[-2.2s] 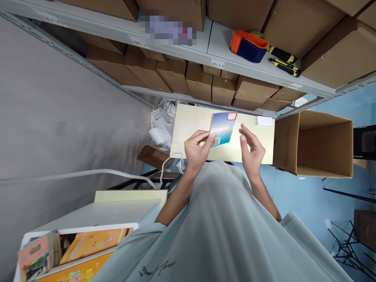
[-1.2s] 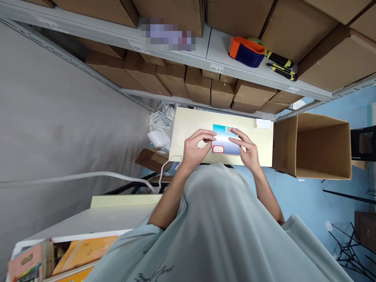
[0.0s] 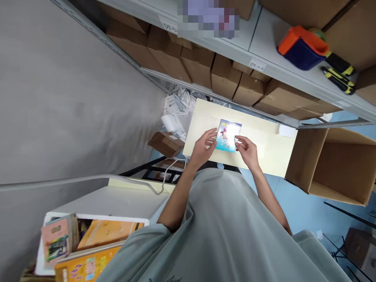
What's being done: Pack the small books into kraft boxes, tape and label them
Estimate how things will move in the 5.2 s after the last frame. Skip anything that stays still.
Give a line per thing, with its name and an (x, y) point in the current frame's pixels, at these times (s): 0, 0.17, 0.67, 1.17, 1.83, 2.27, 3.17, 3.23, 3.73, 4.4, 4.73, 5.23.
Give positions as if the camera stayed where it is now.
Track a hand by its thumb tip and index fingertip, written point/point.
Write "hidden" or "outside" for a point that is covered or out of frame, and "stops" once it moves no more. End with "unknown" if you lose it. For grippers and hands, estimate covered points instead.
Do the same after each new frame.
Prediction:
small blue cartoon book: (228, 136) (215, 126) (204, 112) (203, 115) (203, 115) (203, 115) (203, 115) (203, 115) (203, 115) (203, 115) (203, 115) (207, 116)
long white foam wrap strip: (203, 137) (203, 137) (203, 137) (216, 134) (226, 143) (250, 152) (245, 150) (239, 148) (224, 144) (218, 142) (219, 141) (234, 146)
left hand: (218, 140)/(216, 129) (203, 129)/(201, 121) (192, 116)/(194, 110) (188, 134)/(188, 132) (185, 140)/(187, 139) (206, 147)/(206, 145) (210, 146)/(211, 143) (208, 145)/(209, 142) (188, 138)/(187, 134) (187, 139)/(187, 135) (191, 129)/(191, 125) (206, 116)/(203, 113)
right hand: (235, 141)/(234, 137) (219, 130)/(221, 124) (207, 117)/(207, 115) (256, 147)/(259, 148) (259, 152)/(257, 152) (283, 165)/(282, 164) (275, 157)/(274, 156) (268, 154)/(267, 153) (207, 131)/(209, 129) (209, 125)/(210, 125) (225, 141)/(230, 136) (227, 153)/(234, 147)

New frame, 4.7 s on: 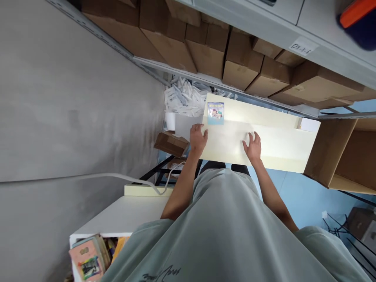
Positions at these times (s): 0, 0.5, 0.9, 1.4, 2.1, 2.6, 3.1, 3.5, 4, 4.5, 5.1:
small blue cartoon book: (216, 113) (221, 112) (269, 131) (297, 154) (294, 149) (295, 149) (301, 149) (292, 148) (286, 146) (295, 150) (295, 150)
long white foam wrap strip: (238, 141) (251, 144) (252, 145) (252, 145) (252, 145) (254, 145) (259, 143) (251, 145) (248, 144) stops
left hand: (206, 130)/(205, 124) (220, 112)/(217, 109) (269, 130)/(262, 129) (300, 153)/(292, 151) (288, 148)/(289, 147) (290, 154)/(290, 150) (298, 151)/(298, 152) (285, 147)/(284, 149) (279, 146)/(279, 149) (306, 134)/(304, 128) outside
right hand: (244, 140)/(248, 134) (245, 152)/(251, 144) (266, 151)/(260, 147) (301, 155)/(295, 153) (299, 152)/(296, 150) (301, 153)/(298, 154) (304, 153)/(302, 153) (287, 153)/(285, 151) (280, 154)/(280, 147) (308, 137)/(305, 129) outside

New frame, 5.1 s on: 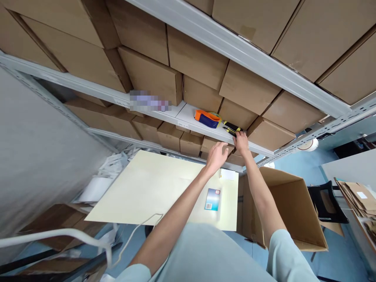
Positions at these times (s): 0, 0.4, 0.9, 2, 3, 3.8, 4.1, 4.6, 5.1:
black and yellow utility knife: (231, 132) (232, 146) (213, 211) (211, 194) (206, 214) (217, 209) (233, 156) (229, 132) (233, 131)
left hand: (226, 149)/(229, 144) (225, 159)/(226, 159) (215, 208)/(212, 214) (207, 186)/(205, 187) (206, 186)/(204, 187) (210, 183)/(210, 183) (224, 165)/(228, 160) (227, 152)/(233, 147) (204, 202)/(207, 199)
right hand: (235, 137)/(235, 133) (232, 153)/(233, 149) (211, 212)/(214, 206) (212, 197)/(212, 190) (210, 219)/(209, 210) (218, 212)/(219, 204) (235, 160)/(236, 153) (233, 135)/(230, 132) (236, 197)/(237, 197)

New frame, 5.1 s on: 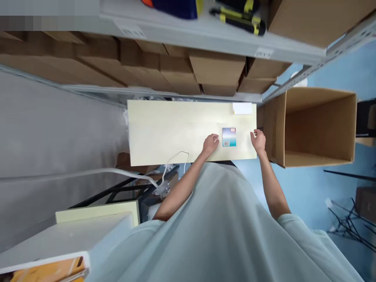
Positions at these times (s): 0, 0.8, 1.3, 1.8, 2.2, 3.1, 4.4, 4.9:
small blue cartoon book: (229, 137) (229, 137) (229, 137) (229, 137) (237, 140) (238, 140) (238, 143) (178, 145)
long white foam wrap strip: (176, 141) (176, 141) (176, 145) (173, 145) (165, 141) stops
cut piece of foam wrap: (236, 139) (243, 143) (242, 143) (243, 143) (243, 143) (238, 140) (238, 142) (193, 137)
left hand: (217, 141)/(219, 138) (229, 150)/(227, 141) (220, 141)/(223, 130) (225, 142)/(228, 134) (231, 145)/(230, 138) (231, 145)/(232, 144) (232, 140)/(229, 140) (195, 135)/(195, 135)
right hand: (251, 133)/(252, 132) (254, 139)/(254, 143) (255, 138)/(255, 143) unknown

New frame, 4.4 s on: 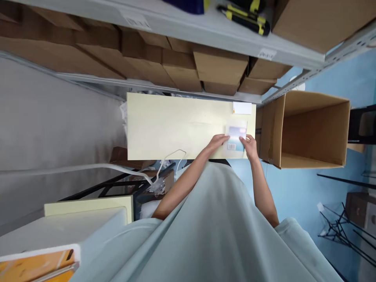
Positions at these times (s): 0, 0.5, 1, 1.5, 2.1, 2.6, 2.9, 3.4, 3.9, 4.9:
small blue cartoon book: (236, 139) (190, 131) (150, 137) (145, 142) (148, 134) (149, 129) (159, 131) (148, 148) (135, 149) (128, 117)
cut piece of foam wrap: (236, 138) (191, 131) (152, 137) (147, 142) (150, 133) (150, 126) (160, 131) (147, 148) (135, 150) (129, 117)
left hand: (230, 135)/(227, 136) (193, 129)/(192, 129) (158, 139)/(160, 136) (136, 138)/(143, 134) (139, 135)/(140, 130) (141, 128)/(130, 107) (150, 128)/(160, 129) (135, 133)/(147, 132) (115, 143)/(131, 139) (118, 114)/(124, 117)
right hand: (239, 135)/(242, 135) (202, 129)/(209, 125) (150, 134)/(161, 133) (142, 138)/(158, 138) (149, 129)/(163, 130) (161, 126)/(164, 127) (162, 129)/(161, 127) (159, 134)/(157, 133) (141, 149)/(142, 141) (123, 124)/(137, 124)

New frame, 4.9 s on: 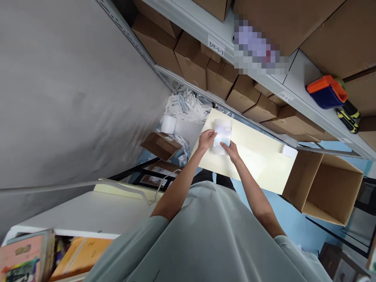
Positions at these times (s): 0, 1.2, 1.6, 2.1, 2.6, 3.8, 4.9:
small kraft box with white label: hidden outside outside outside outside (219, 257) (262, 172)
left hand: (218, 132)/(216, 133) (180, 218)/(180, 205) outside outside outside outside (255, 168)/(252, 165)
right hand: (221, 142)/(222, 142) (224, 192)/(220, 182) outside/(168, 263) outside outside (272, 273)/(269, 242) (278, 184)/(277, 180)

